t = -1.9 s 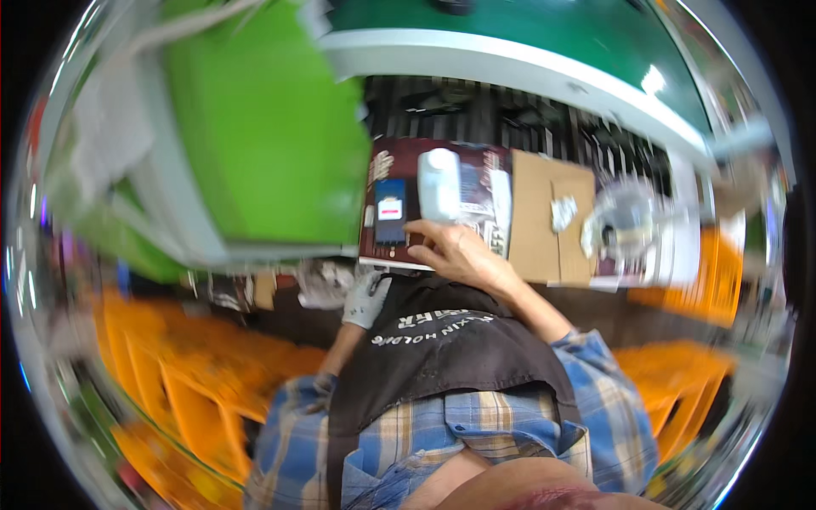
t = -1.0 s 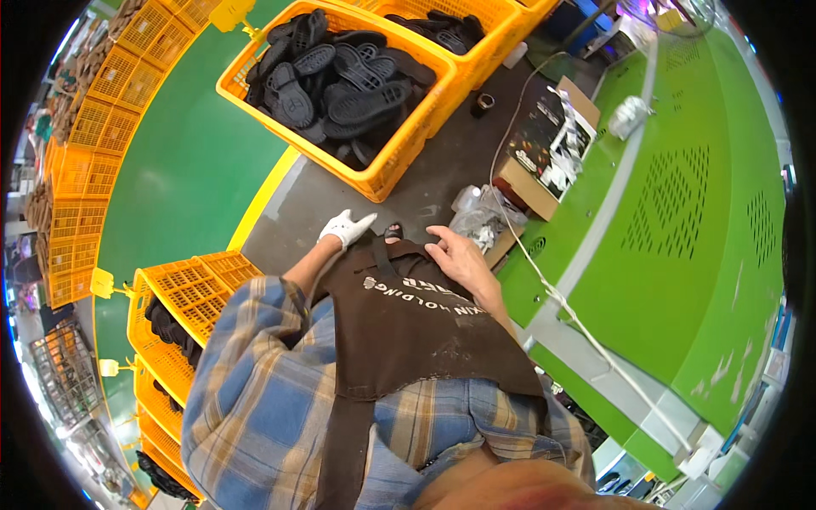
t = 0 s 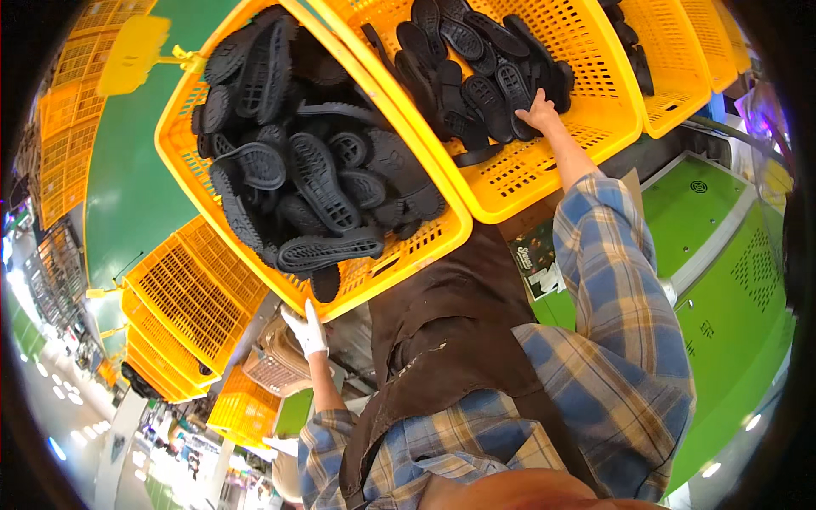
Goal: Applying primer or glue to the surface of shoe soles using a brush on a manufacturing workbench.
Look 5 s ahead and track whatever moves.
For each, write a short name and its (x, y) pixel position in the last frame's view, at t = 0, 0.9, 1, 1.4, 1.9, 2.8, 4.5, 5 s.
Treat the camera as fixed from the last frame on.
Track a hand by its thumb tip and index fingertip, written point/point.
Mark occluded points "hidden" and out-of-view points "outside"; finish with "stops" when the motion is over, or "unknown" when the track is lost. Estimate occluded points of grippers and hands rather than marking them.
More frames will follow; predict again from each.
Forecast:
stack of black shoe soles: (507, 92) (523, 95) (534, 91) (577, 152) (494, 174) (513, 112) (498, 182) (505, 183)
stack of black shoe soles: hidden hidden hidden hidden (441, 68) (530, 12) hidden hidden
stack of black shoe soles: hidden hidden hidden hidden hidden hidden (511, 33) (531, 51)
left hand: (306, 302)/(280, 305) (407, 285)/(397, 270) (451, 252)/(443, 237) (572, 190)/(558, 163) (508, 216)/(502, 197) (508, 137)/(498, 124) (477, 223)/(484, 200) (489, 238)/(495, 209)
right hand: (521, 112)/(544, 90) (523, 119)/(547, 116) (536, 114)/(556, 107) (589, 155)/(562, 138) (423, 42)/(435, 33) outside (516, 20)/(493, 24) (542, 45)/(514, 51)

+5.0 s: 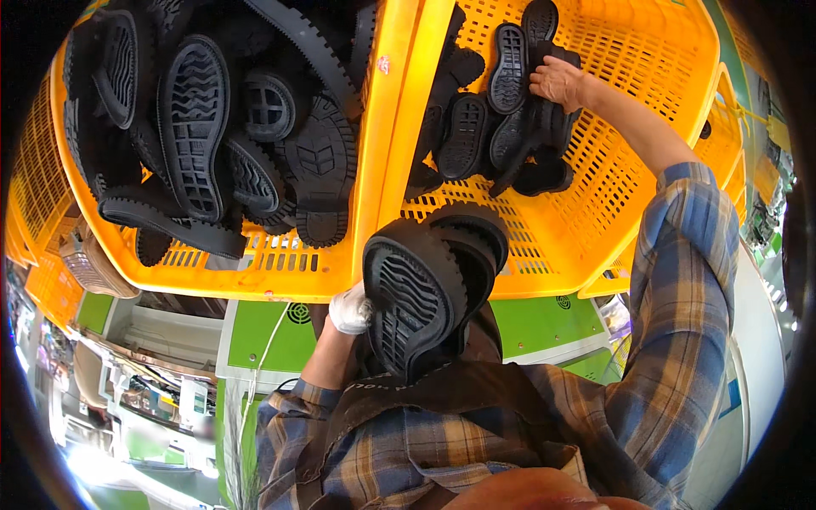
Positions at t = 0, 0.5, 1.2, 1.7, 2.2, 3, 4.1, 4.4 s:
stack of black shoe soles: (431, 291) (441, 296) (354, 383) (110, 384) (150, 392) (178, 383) stops
stack of black shoe soles: (551, 105) (526, 95) (668, 257) (83, 317) (103, 351) (156, 366) (159, 384) (159, 384)
black rubber shoe sole: hidden hidden hidden hidden (96, 350) (162, 366) (163, 383) (163, 383)
left hand: (360, 298)/(384, 256) (381, 304)/(422, 259) (309, 390)/(358, 344) (106, 389)/(99, 372) (158, 404)/(147, 394) (161, 381)/(186, 381) (193, 371)/(216, 381) (192, 371)/(214, 381)
right hand: (567, 112)/(535, 87) (551, 99)/(520, 75) (666, 283)/(657, 202) (66, 308)/(77, 272) (95, 356)/(102, 343) (163, 373)/(157, 359) (161, 377)/(160, 383) (161, 378)/(161, 383)

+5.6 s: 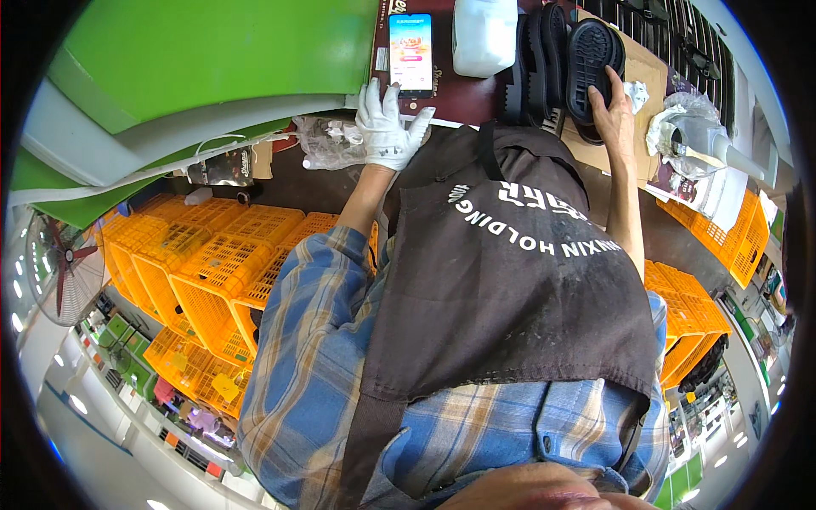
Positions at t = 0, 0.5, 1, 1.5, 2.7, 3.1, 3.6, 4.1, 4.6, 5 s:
black rubber shoe sole: (589, 71) (591, 67) (588, 65) (588, 65) (588, 65) (588, 65) (588, 65) (588, 65) (611, 72) (623, 111)
left hand: (431, 113)/(395, 86) (424, 114)/(388, 90) (428, 109)/(392, 83) (427, 110)/(385, 82) (436, 94)/(389, 62) (440, 89)/(396, 55) (445, 88)/(401, 57) (442, 84)/(399, 51) (564, 71)/(596, 89) (617, 77)/(648, 121)
right hand: (591, 87)/(608, 66) (605, 81)/(610, 65) (565, 101)/(589, 73) (570, 103)/(592, 75) (568, 104)/(589, 74) (567, 103)/(589, 73) (565, 105)/(587, 75) (570, 102)/(592, 73) (611, 149)/(647, 102) (684, 154)/(675, 155)

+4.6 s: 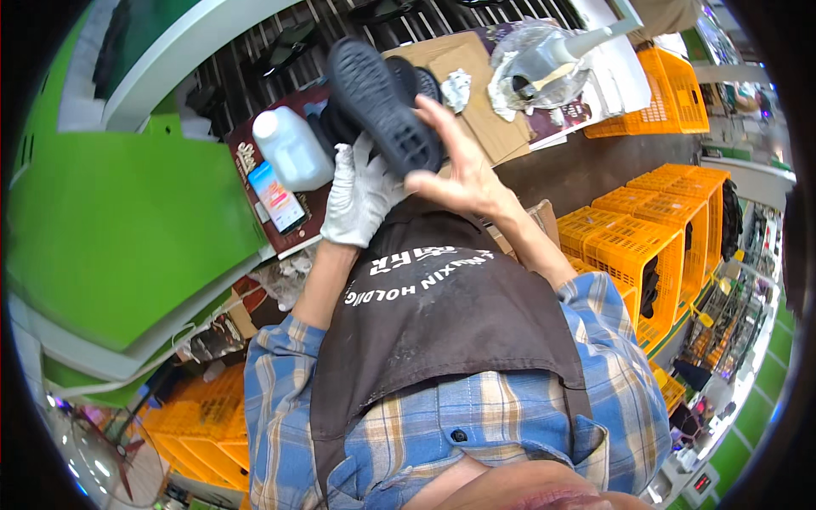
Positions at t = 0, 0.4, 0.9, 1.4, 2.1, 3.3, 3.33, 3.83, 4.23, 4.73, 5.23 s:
glue brush with pale handle: (548, 79) (551, 80) (558, 86) (554, 116) (590, 107) (497, 133) (494, 135) (516, 135) (548, 69) (486, 106) (488, 78)
black rubber shoe sole: (384, 110) (423, 126) (447, 116) (466, 108) (483, 99) (454, 132) (452, 137) (448, 160) (387, 73) (419, 102) (470, 127)
left hand: (341, 151)/(386, 133) (385, 112)/(447, 113) (415, 95)/(468, 106) (442, 95)/(481, 100) (449, 76)/(501, 91) (425, 66)/(479, 97) (431, 67)/(489, 109) (432, 96)/(452, 122) (454, 92)/(409, 35) (471, 134)/(463, 120) (500, 178)/(495, 135)
right hand: (416, 174)/(425, 103) (540, 90)/(537, 98) (546, 80)/(546, 82) (541, 106)/(540, 109) (601, 112)/(590, 101) (506, 131)/(486, 123) (504, 131)/(484, 123) (537, 135)/(519, 127) (580, 82)/(560, 67) (467, 124)/(478, 106) (491, 78)/(478, 75)

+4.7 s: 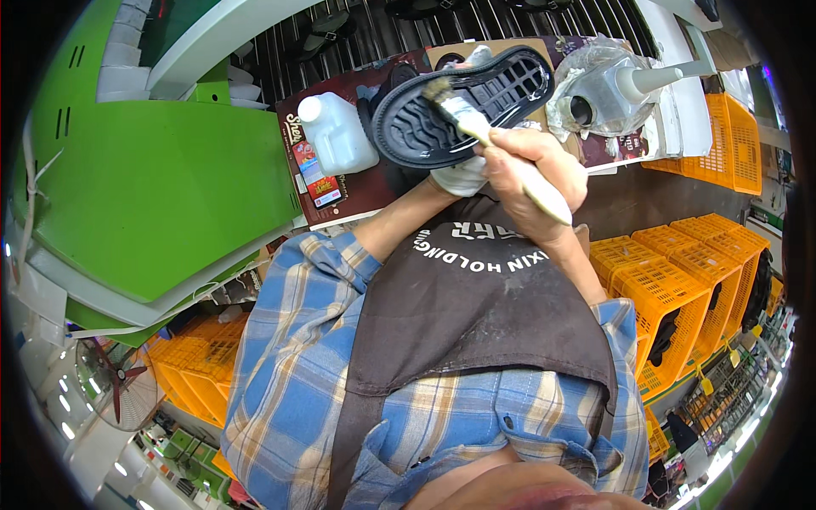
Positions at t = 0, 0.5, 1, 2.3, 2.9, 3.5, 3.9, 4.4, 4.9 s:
glue brush with pale handle: (495, 143) (515, 105) (541, 111) (560, 129) (555, 126) (569, 121) (556, 120) (549, 131) (529, 128)
black rubber shoe sole: (462, 107) (502, 145) (467, 132) (428, 75) (452, 137) (438, 78) (472, 144) (473, 132) (462, 129)
left hand: (506, 149)/(502, 134) (520, 203)/(526, 157) (434, 89)/(489, 110) (469, 122)/(460, 77) (468, 121)/(462, 79) (472, 126)/(471, 89) (429, 94)/(481, 113) (443, 107)/(478, 106) (434, 104)/(469, 102)
right hand: (482, 152)/(498, 135) (520, 105)/(511, 99) (555, 132)/(539, 116) (554, 120)/(551, 127) (546, 113)/(543, 122) (604, 104)/(577, 109) (561, 134)/(549, 119) (533, 139)/(533, 123) (528, 126)/(521, 121)

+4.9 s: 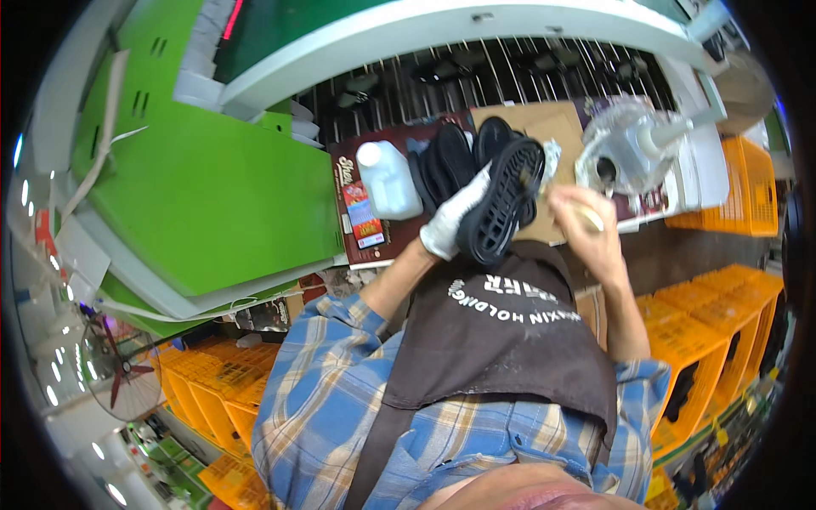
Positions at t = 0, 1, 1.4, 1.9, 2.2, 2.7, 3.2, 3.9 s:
glue brush with pale handle: (564, 201) (594, 185) (613, 197) (622, 182) (621, 190) (621, 198) (635, 207) (573, 202)
black rubber shoe sole: (502, 200) (368, 54) (304, 5) stops
black rubber shoe sole: (492, 140) (492, 140) (497, 165) (481, 169) (509, 205) (525, 198) (523, 185) (539, 197)
left hand: (479, 175)/(510, 173) (316, 47)/(341, 29) (517, 189)/(488, 147) (458, 165)/(484, 151) (478, 181)/(533, 194) (487, 169)/(533, 186) (484, 157)/(533, 176) (495, 159)/(546, 186)
right hand: (563, 200)/(557, 194) (603, 187)/(594, 178) (616, 196)/(610, 187) (616, 172)/(618, 175) (614, 179)/(614, 184) (618, 195)/(616, 191) (637, 212)/(634, 202) (587, 206)/(575, 193)

